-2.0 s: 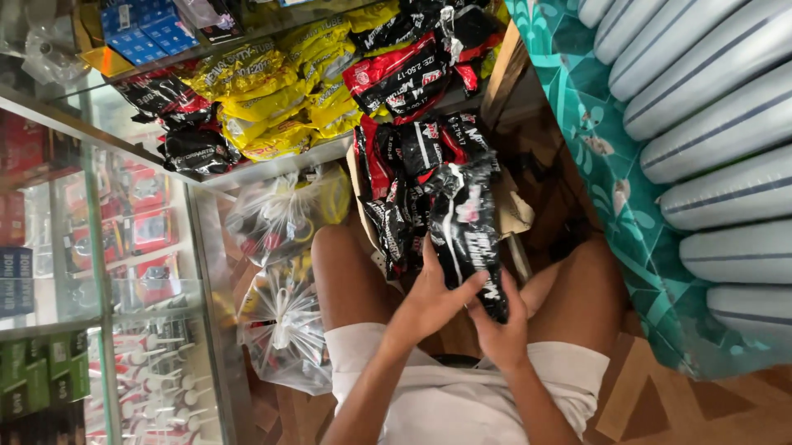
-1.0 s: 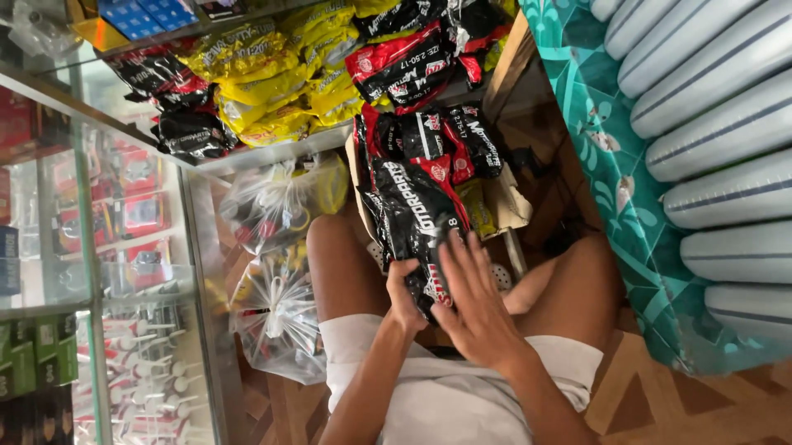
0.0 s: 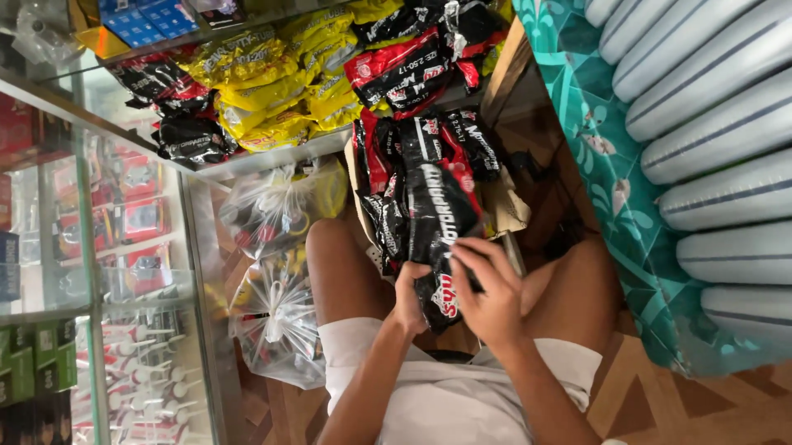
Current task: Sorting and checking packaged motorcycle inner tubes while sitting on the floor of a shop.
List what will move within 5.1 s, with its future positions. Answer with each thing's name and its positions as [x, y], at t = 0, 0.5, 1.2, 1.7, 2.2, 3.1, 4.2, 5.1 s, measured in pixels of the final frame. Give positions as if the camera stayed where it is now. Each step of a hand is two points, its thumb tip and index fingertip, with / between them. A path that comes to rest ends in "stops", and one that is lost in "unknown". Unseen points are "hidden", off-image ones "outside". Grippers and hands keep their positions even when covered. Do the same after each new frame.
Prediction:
black and red inner tube packet, size 2.50-18: [439, 245] [414, 237] [428, 246] [425, 242] [449, 258] [410, 277] [439, 287] [486, 212]
small grey wiping cloth: [468, 257] [459, 247] [447, 233] [444, 233] [447, 233] [451, 232] hidden hidden
left hand: [422, 266]/[451, 261] [396, 261]/[425, 254] [405, 277]/[437, 260] [405, 272]/[437, 264] [428, 289]/[445, 269] [394, 301]/[418, 298] [420, 292]/[432, 283] [490, 241]/[494, 243]
right hand: [454, 262]/[456, 246] [446, 296]/[434, 276] [417, 323]/[427, 256] [413, 329]/[429, 254] [450, 244]/[476, 186] [422, 296]/[437, 247] [464, 309]/[456, 298] [494, 229]/[503, 232]

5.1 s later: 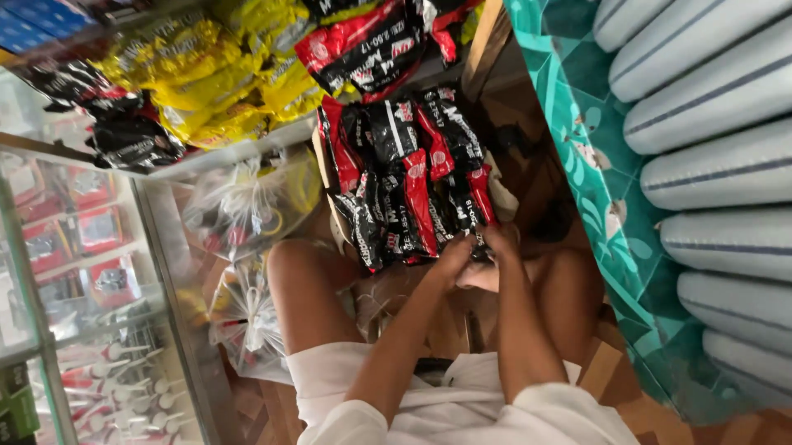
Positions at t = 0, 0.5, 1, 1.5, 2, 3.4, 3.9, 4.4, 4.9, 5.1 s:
black and red inner tube packet, size 2.50-18: [469, 204] [459, 188] [461, 198] [464, 204] [452, 204] [402, 317] stops
black and red inner tube packet, size 2.00-17: [443, 218] [443, 218] [443, 218] [443, 218] [443, 218] [390, 251] [390, 285] [370, 298] [367, 314] [365, 316]
small grey wiping cloth: hidden hidden hidden hidden hidden hidden [459, 273] [385, 310] [420, 286] [430, 317]
left hand: [474, 236]/[479, 235] [478, 233]/[470, 223] [477, 273]/[474, 253] [469, 289]/[469, 267] [415, 268]/[414, 252] [371, 241]/[388, 243] [364, 265]/[384, 258] [351, 281]/[348, 256] [369, 300]/[363, 270] [361, 301]/[370, 275]
right hand: [477, 223]/[488, 224] [474, 218]/[471, 221] [477, 219]/[460, 231] [467, 225]/[462, 228] [465, 228]/[470, 237] [406, 248]/[403, 231] [455, 267]/[452, 239] [372, 386]/[387, 329] [408, 325]/[429, 268] [394, 367]/[427, 305]

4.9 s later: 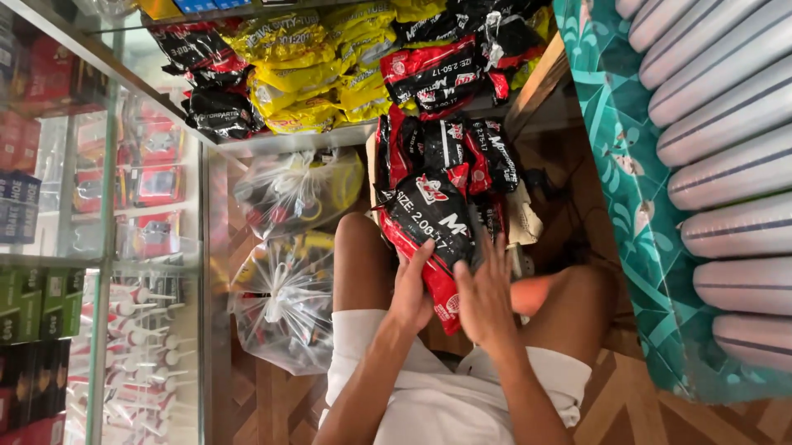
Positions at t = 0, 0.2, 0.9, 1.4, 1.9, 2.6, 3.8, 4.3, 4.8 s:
black and red inner tube packet, size 2.00-17: [433, 245] [430, 248] [440, 247] [432, 251] [444, 266] [433, 281] [436, 277] [432, 240] [446, 269]
small grey wiping cloth: [475, 237] [480, 263] [518, 269] [473, 262] [479, 229] [430, 241] [436, 195] [438, 270] [484, 194]
left hand: [427, 244]/[423, 224] [420, 245]/[427, 231] [418, 237]/[435, 229] [417, 245]/[430, 232] [439, 257]/[433, 223] [450, 281]/[427, 217] [432, 254]/[421, 219] [399, 230]/[420, 224] [449, 264]/[440, 230]
right hand: [463, 263]/[482, 228] [443, 298]/[477, 256] [521, 281]/[511, 286] [445, 316]/[464, 262] [456, 293]/[467, 240] [430, 309]/[449, 239] [419, 266]/[447, 206] [419, 342]/[444, 285] [450, 273]/[477, 207]

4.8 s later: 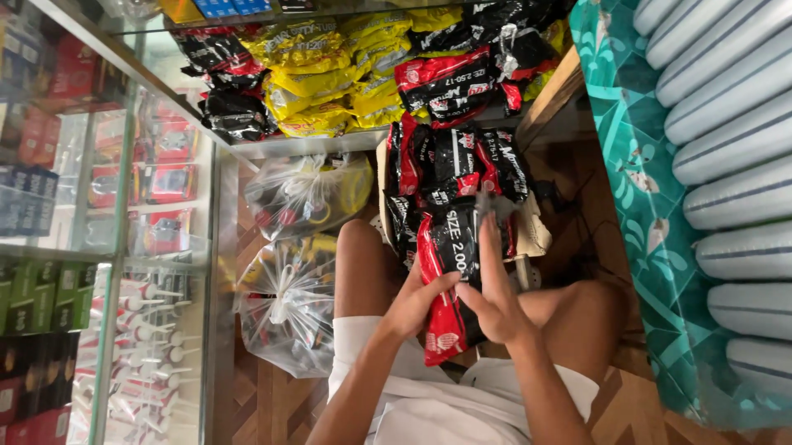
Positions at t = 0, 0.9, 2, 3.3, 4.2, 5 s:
black and red inner tube packet, size 2.00-17: [450, 279] [478, 285] [422, 263] [435, 278] [429, 287] [431, 302]
small grey wiping cloth: [493, 208] hidden [488, 247] [480, 228] [473, 245] [469, 233]
left hand: [454, 276]/[447, 241] [466, 277]/[432, 223] [388, 248]/[423, 235] [414, 252]/[439, 253] [428, 265]/[455, 254] [437, 277]/[454, 274]
right hand: [456, 285]/[485, 220] [485, 316]/[484, 281] [433, 339]/[471, 263] [447, 310]/[483, 247] [413, 339]/[446, 268] [451, 301]/[480, 238]

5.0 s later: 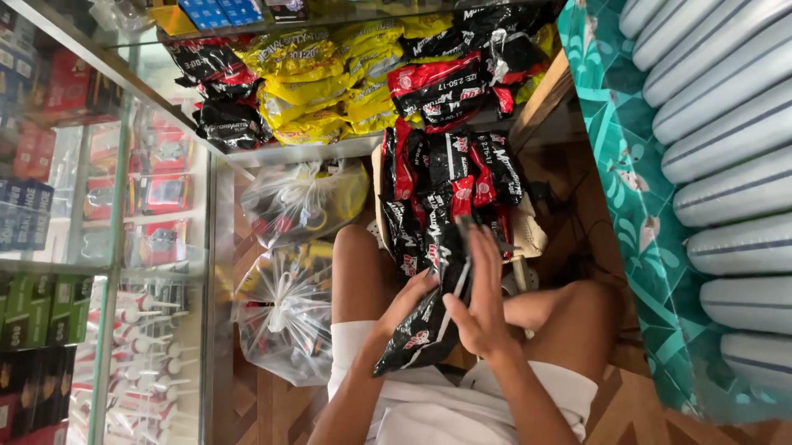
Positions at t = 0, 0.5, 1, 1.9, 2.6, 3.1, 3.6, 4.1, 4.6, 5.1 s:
black and red inner tube packet, size 2.00-17: [431, 303] [410, 272] [426, 254] [502, 249] [511, 248] [504, 236] [500, 229] [518, 246] stops
black and red inner tube packet, size 1.85-17: [445, 213] [445, 213] [445, 213] [445, 213] [445, 213] [445, 213] [445, 213] [468, 115] [438, 96] [438, 153]
small grey wiping cloth: [465, 232] [441, 294] [449, 301] hidden hidden hidden hidden hidden hidden [509, 253]
left hand: [436, 278]/[453, 274] [385, 257]/[412, 258] [408, 236]/[409, 218] [484, 248]/[468, 218] [501, 228]/[490, 220] [499, 238]/[497, 227] [496, 250]/[492, 236] [430, 245]/[428, 244] [432, 237]/[423, 237] [441, 255]/[446, 242]
right hand: [448, 300]/[476, 238] [410, 365]/[429, 306] [431, 341]/[439, 307] [496, 266]/[500, 242] [499, 235]/[509, 224] [490, 220]/[515, 211] [488, 224]/[511, 215] [434, 235]/[474, 227] [457, 242]/[463, 234] [528, 260]/[535, 235]

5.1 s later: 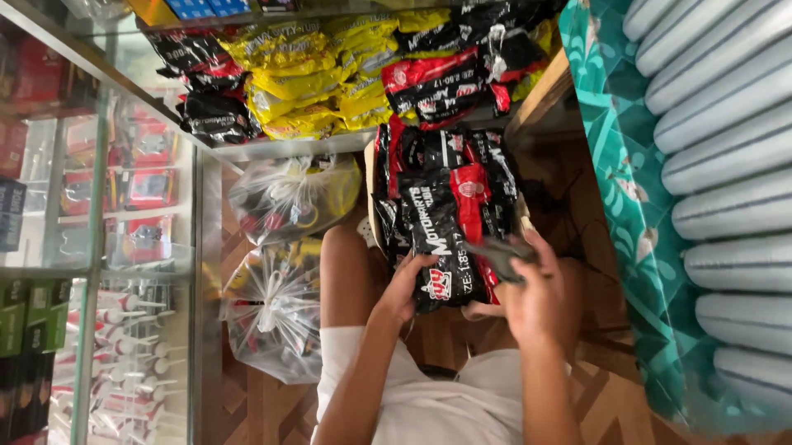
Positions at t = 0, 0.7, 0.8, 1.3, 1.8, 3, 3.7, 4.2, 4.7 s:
black and red inner tube packet, size 1.85-17: [450, 239] [464, 269] [454, 258] [457, 247] [468, 294] [477, 310] [469, 312] [464, 294] [464, 289]
small grey wiping cloth: [502, 257] [477, 234] hidden hidden hidden [467, 235] [461, 248] [450, 250] hidden
left hand: [433, 258]/[438, 244] [442, 289]/[453, 268] [434, 280]/[445, 270] [416, 256]/[450, 261] [457, 304]/[455, 273] [468, 329]/[458, 265] [456, 328]/[443, 262] [441, 300]/[439, 252] [450, 299]/[440, 253]
right hand: [521, 265]/[528, 239] [459, 292]/[495, 229] [441, 328]/[467, 253] [415, 359]/[434, 292] [487, 285]/[513, 224] [484, 284]/[499, 230] [449, 334]/[463, 264] [434, 318]/[437, 274] [459, 329]/[481, 262]

